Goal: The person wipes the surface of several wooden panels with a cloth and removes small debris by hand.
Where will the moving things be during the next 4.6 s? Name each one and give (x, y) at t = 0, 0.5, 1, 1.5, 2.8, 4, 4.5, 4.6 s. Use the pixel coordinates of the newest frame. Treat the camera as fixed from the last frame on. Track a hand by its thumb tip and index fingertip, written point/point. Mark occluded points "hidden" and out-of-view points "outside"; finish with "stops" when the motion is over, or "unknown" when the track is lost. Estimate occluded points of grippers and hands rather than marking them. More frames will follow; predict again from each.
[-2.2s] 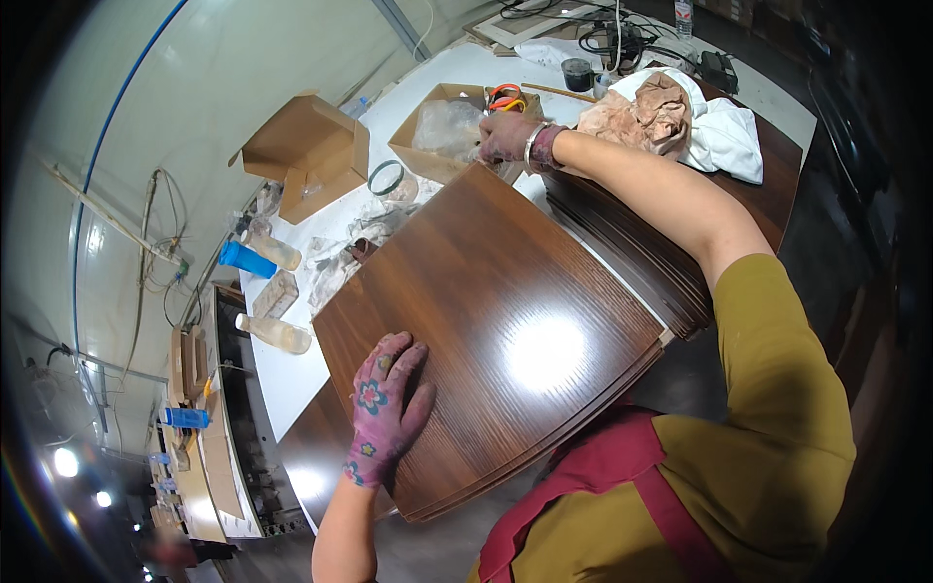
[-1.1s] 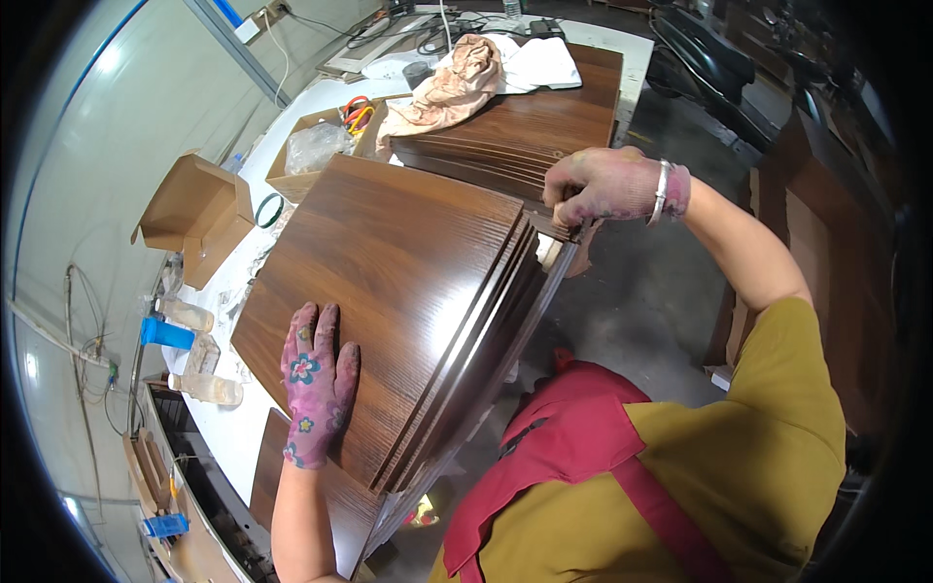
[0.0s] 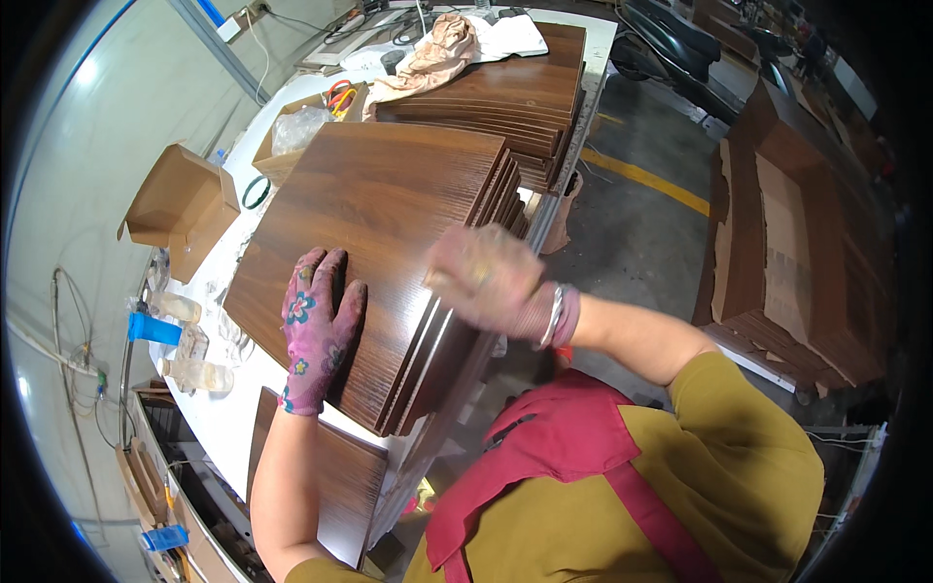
stained peach cloth: (432, 61) (432, 61) (432, 61) (432, 61) (430, 66) (262, 234) (417, 226) (427, 251)
small stained rag pad: (436, 280) (369, 475) (345, 455) (328, 438) outside (485, 20) (361, 91) (353, 127)
left hand: (352, 286)/(334, 254) (330, 297)/(324, 275) (469, 305)/(400, 285) (466, 307)/(406, 288) (373, 130)/(359, 106) (257, 129)/(240, 132) (470, 213)/(438, 154) (497, 231)/(470, 162)
right hand: (439, 281)/(447, 267) (377, 466)/(366, 463) (346, 417)/(325, 426) (375, 417)/(368, 433) outside (509, 13)/(478, 6) (369, 71)/(347, 89) (352, 111)/(345, 130)

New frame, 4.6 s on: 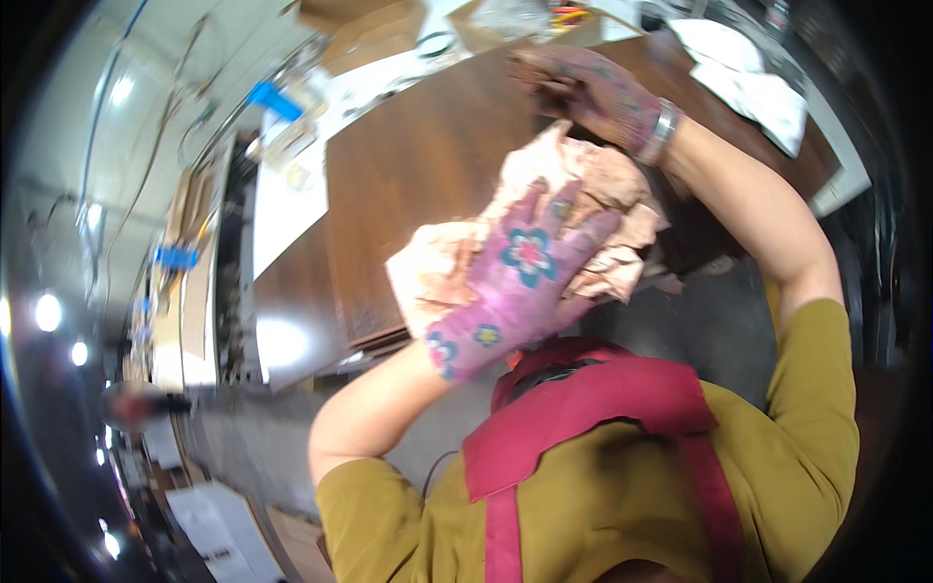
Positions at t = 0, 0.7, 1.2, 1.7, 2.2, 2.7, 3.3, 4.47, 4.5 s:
stained peach cloth: (539, 219) (320, 339) (369, 253) (370, 209) (319, 126) (324, 107) (324, 109) (485, 44) (481, 44)
small stained rag pad: (528, 73) (531, 120) (421, 242) (436, 244) (440, 235) (439, 236) (441, 240) (512, 197) (507, 201)
left hand: (577, 291)/(610, 213) (331, 377)/(298, 333) (356, 303)/(344, 248) (361, 262)/(352, 208) (331, 159)/(312, 123) (338, 137)/(324, 109) (333, 108)/(329, 93) (460, 52)/(444, 38) (478, 54)/(460, 40)
right hand: (536, 56)/(518, 70) (541, 104)/(521, 102) (429, 230)/(417, 225) (441, 241)/(436, 227) (447, 234)/(442, 221) (445, 230)/(443, 218) (445, 239)/(442, 224) (509, 199)/(502, 192) (509, 198)/(502, 192)

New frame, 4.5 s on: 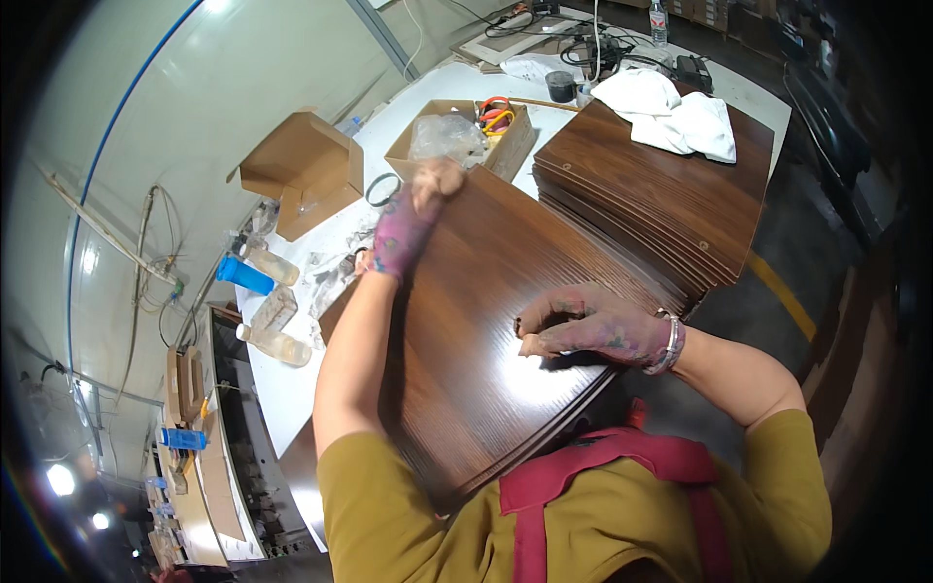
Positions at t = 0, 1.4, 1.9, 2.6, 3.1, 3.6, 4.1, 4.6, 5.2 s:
stained peach cloth: (434, 185) (513, 186) (572, 128) (589, 130) stops
small stained rag pad: (532, 345) (532, 345) (535, 342) (566, 293) (607, 231) (576, 258) (539, 288) (544, 335) (627, 232)
glossy brown wooden panel: (484, 318) (484, 318) (484, 318) (484, 318) (457, 334) (413, 371) (287, 526) (348, 474) (329, 475)
left hand: (435, 196)/(411, 185) (516, 211)/(537, 176) (528, 103)/(513, 58) (353, 411)/(363, 412) (376, 444)/(382, 442) (368, 504)/(375, 483) outside (312, 544)/(317, 539) (353, 428)/(361, 401)
right hand: (535, 344)/(523, 337) (540, 346)/(523, 340) (539, 343)/(522, 337) (565, 295)/(555, 278) (621, 218)/(600, 210) (658, 139)/(632, 123) (551, 281)/(534, 263) (551, 327)/(538, 309) (641, 222)/(620, 218)

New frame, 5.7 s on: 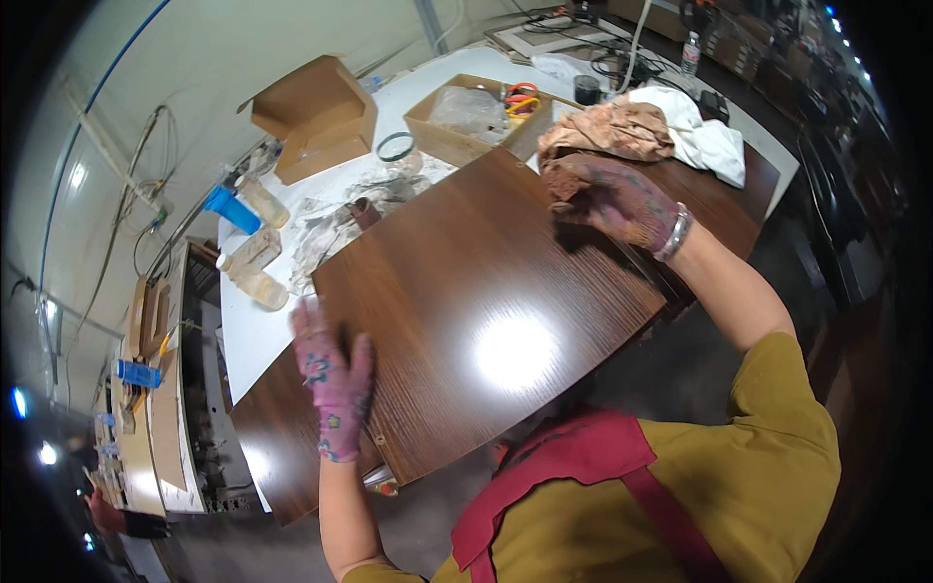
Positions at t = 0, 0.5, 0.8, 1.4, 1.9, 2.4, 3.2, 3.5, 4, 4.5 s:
small stained rag pad: (563, 184) (316, 249) (322, 254) hidden hidden (502, 140) (500, 133) (517, 157) (615, 245) (693, 293)
left hand: (362, 338)/(325, 302) (421, 343)/(406, 308) (424, 342)/(405, 307) (420, 348)/(403, 310) (401, 351)/(388, 313) (396, 354)/(385, 316) (395, 353)/(385, 318) (395, 350)/(384, 317) (392, 346)/(382, 312) (388, 340)/(380, 308)
right hand: (583, 168)/(555, 166) (315, 254)/(319, 245) (322, 256)/(325, 247) (362, 224)/(362, 217) (470, 158)/(465, 152) (496, 142)/(496, 139) (491, 137)/(491, 130) (513, 159)/(517, 153) (619, 253)/(612, 239) (695, 298)/(694, 288)

